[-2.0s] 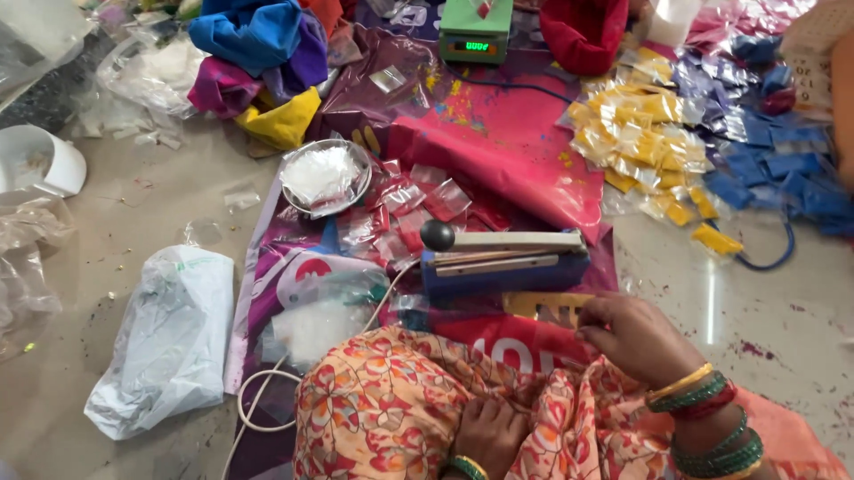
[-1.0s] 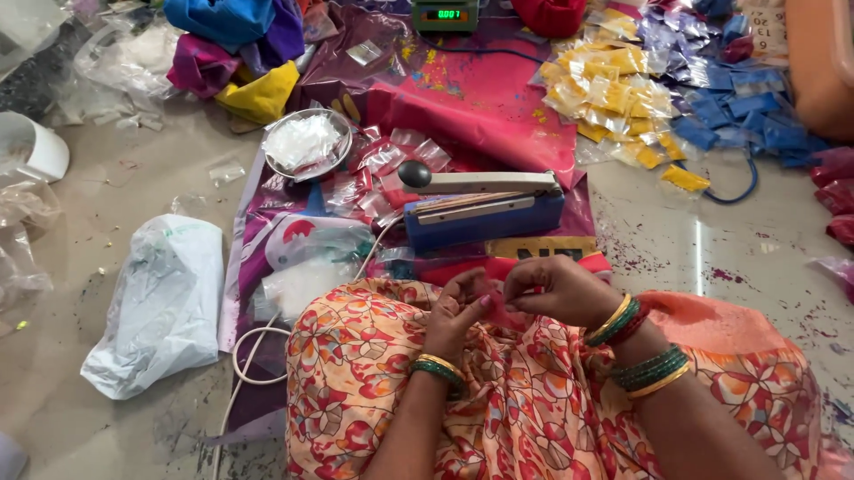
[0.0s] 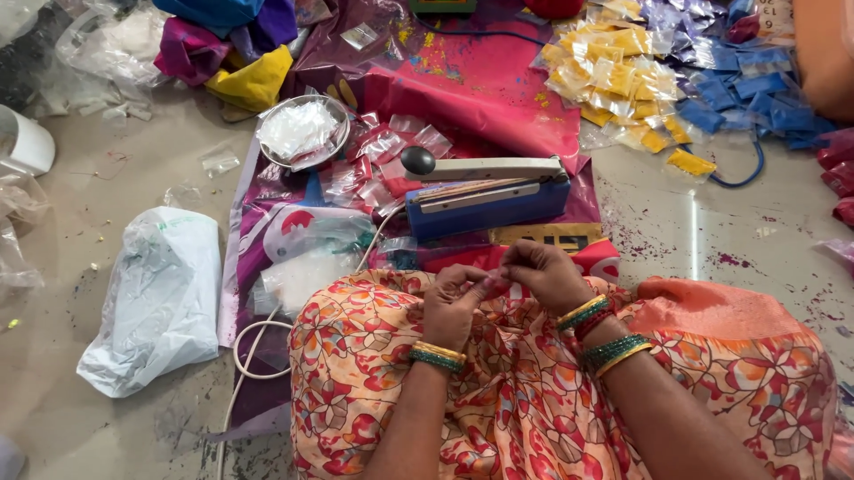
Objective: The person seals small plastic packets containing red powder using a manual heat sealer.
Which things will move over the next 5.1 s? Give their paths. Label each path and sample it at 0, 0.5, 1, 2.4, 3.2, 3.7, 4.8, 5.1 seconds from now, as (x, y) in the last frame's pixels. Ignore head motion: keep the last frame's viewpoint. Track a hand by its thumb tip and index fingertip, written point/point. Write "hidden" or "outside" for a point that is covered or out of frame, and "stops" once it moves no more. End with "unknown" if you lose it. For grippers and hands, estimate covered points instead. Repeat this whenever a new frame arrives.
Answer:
small clear packet of red powder: (495, 281) (485, 276) (480, 277) (471, 275) (472, 259) (467, 255) (461, 226) (470, 217)
left hand: (488, 279)/(488, 277) (471, 267)/(471, 271) (463, 264)/(466, 267) (458, 263)/(460, 263) (453, 254)/(456, 254) (439, 248)/(443, 249) (421, 146)/(406, 132) (453, 115)/(427, 101)
right hand: (505, 270)/(503, 268) (499, 272)/(499, 271) (500, 268)/(501, 269) (487, 270)/(485, 272) (494, 253)/(490, 250) (478, 276)/(474, 265) (467, 239)/(467, 233) (473, 225)/(470, 223)

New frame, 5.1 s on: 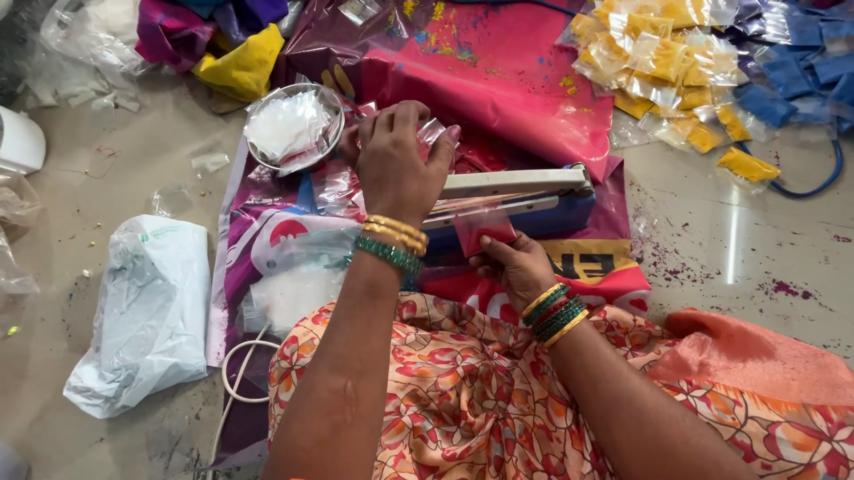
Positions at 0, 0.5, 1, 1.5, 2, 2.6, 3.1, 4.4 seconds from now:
small clear packet of red powder: (483, 229) (498, 213) (501, 212) (502, 214) (502, 214) (496, 217) (494, 225) (469, 284)
left hand: (456, 126)/(424, 109) (445, 151)/(409, 135) (443, 158)/(406, 143) (443, 157)/(407, 146) (448, 162)/(406, 146) (428, 240)/(384, 210) (466, 295)/(469, 291) (459, 281)/(459, 278)
right hand: (487, 239)/(484, 234) (499, 217)/(499, 213) (501, 213)/(504, 211) (544, 210)/(507, 221) (553, 217)/(509, 223) (519, 214)/(503, 222) (517, 226)/(513, 223) (494, 293)/(493, 286)

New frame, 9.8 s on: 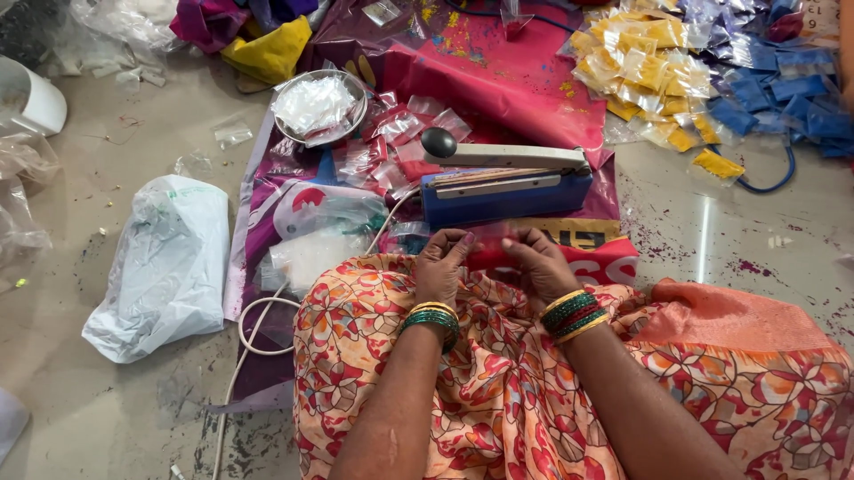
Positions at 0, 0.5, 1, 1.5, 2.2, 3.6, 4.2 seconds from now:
small clear packet of red powder: (490, 247) (476, 238) (477, 212) (498, 195) (503, 193) (499, 202) (489, 204)
left hand: (468, 236)/(469, 237) (447, 232)/(444, 229) (468, 126)/(443, 109) (470, 135)/(438, 114) (463, 139)/(431, 128) (467, 150)/(433, 125) (458, 250)/(458, 243)
right hand: (505, 243)/(509, 237) (489, 255)/(487, 243) (489, 218)/(491, 211) (502, 197)/(506, 192) (506, 195)/(512, 193) (520, 198)/(512, 202) (504, 210)/(502, 206)

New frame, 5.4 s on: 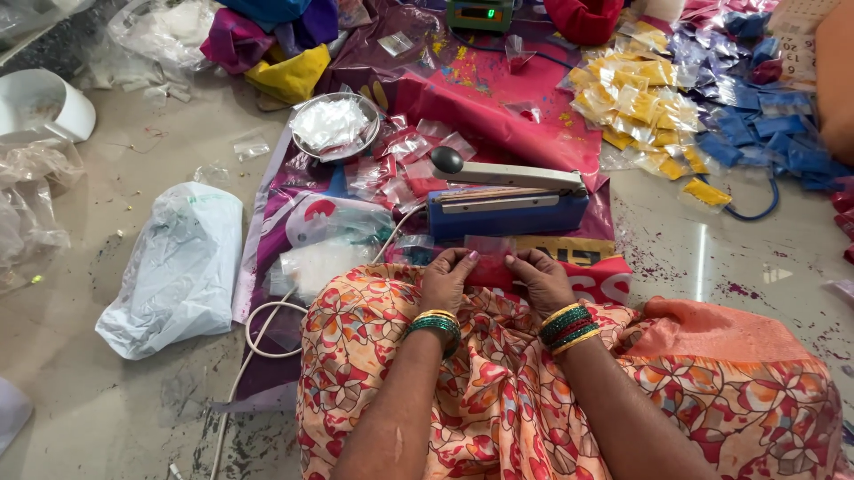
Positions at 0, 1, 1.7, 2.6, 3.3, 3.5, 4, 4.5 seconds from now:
small clear packet of red powder: (488, 261) (488, 259) (404, 210) (416, 211) hidden hidden hidden hidden
small clear packet of red powder: (522, 112) (522, 112) (522, 112) hidden (558, 284) (531, 281) (528, 270) (511, 257)
left hand: (475, 253)/(476, 253) (482, 258)/(482, 256) (415, 214)/(380, 185) (421, 219)/(415, 210) (537, 291)/(546, 270) (512, 269)/(519, 271) (510, 264)/(518, 264) (486, 253)/(492, 257)
right hand: (510, 258)/(511, 256) (503, 260)/(497, 257) (550, 236)/(542, 240) (560, 129)/(559, 115) (566, 264)/(555, 266) (549, 278)/(542, 276) (550, 267)/(549, 264) (525, 268)/(529, 262)

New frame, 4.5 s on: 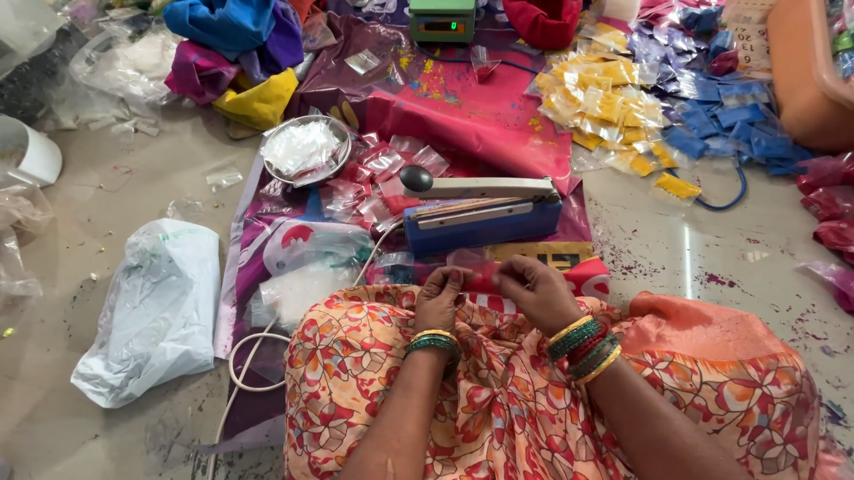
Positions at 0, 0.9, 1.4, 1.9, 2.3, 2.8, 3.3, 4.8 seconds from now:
small clear packet of red powder: (479, 275) (489, 275) (495, 274) (485, 278) (488, 278) (473, 263) (468, 259) (478, 227)
left hand: (457, 271)/(464, 275) (472, 275)/(479, 270) (473, 277)/(470, 276) (473, 280)/(468, 282) (467, 273)/(463, 278) (453, 263)/(452, 267) (439, 256)/(426, 250) (438, 174)/(406, 157)
right hand: (494, 284)/(498, 278) (510, 276)/(513, 273) (516, 272)/(517, 268) (505, 277)/(508, 275) (511, 273)/(512, 271) (487, 289)/(484, 276) (483, 273)/(480, 271) (483, 229)/(482, 227)

